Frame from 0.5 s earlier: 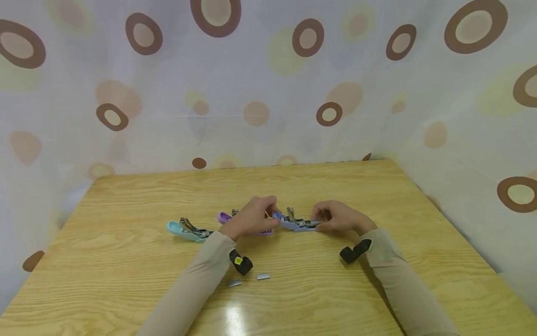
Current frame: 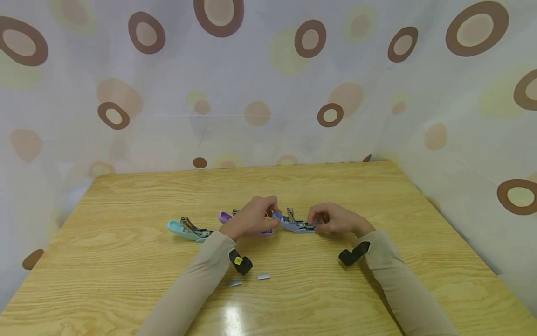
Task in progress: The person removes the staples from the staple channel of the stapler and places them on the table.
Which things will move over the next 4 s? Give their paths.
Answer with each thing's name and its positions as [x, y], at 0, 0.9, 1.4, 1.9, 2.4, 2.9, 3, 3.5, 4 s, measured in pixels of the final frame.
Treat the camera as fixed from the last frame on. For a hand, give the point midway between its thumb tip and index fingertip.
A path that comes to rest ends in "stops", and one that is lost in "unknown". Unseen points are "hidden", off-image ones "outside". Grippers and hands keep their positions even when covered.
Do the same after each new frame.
silver strip of staples: [310, 225] [308, 225] [309, 224] [312, 223] [307, 223] [297, 239] [296, 242] [285, 260] [283, 268]
right hand: [316, 225] [317, 226] [317, 224] [320, 221] [314, 218] [305, 235] [303, 238] [291, 256] [290, 264]

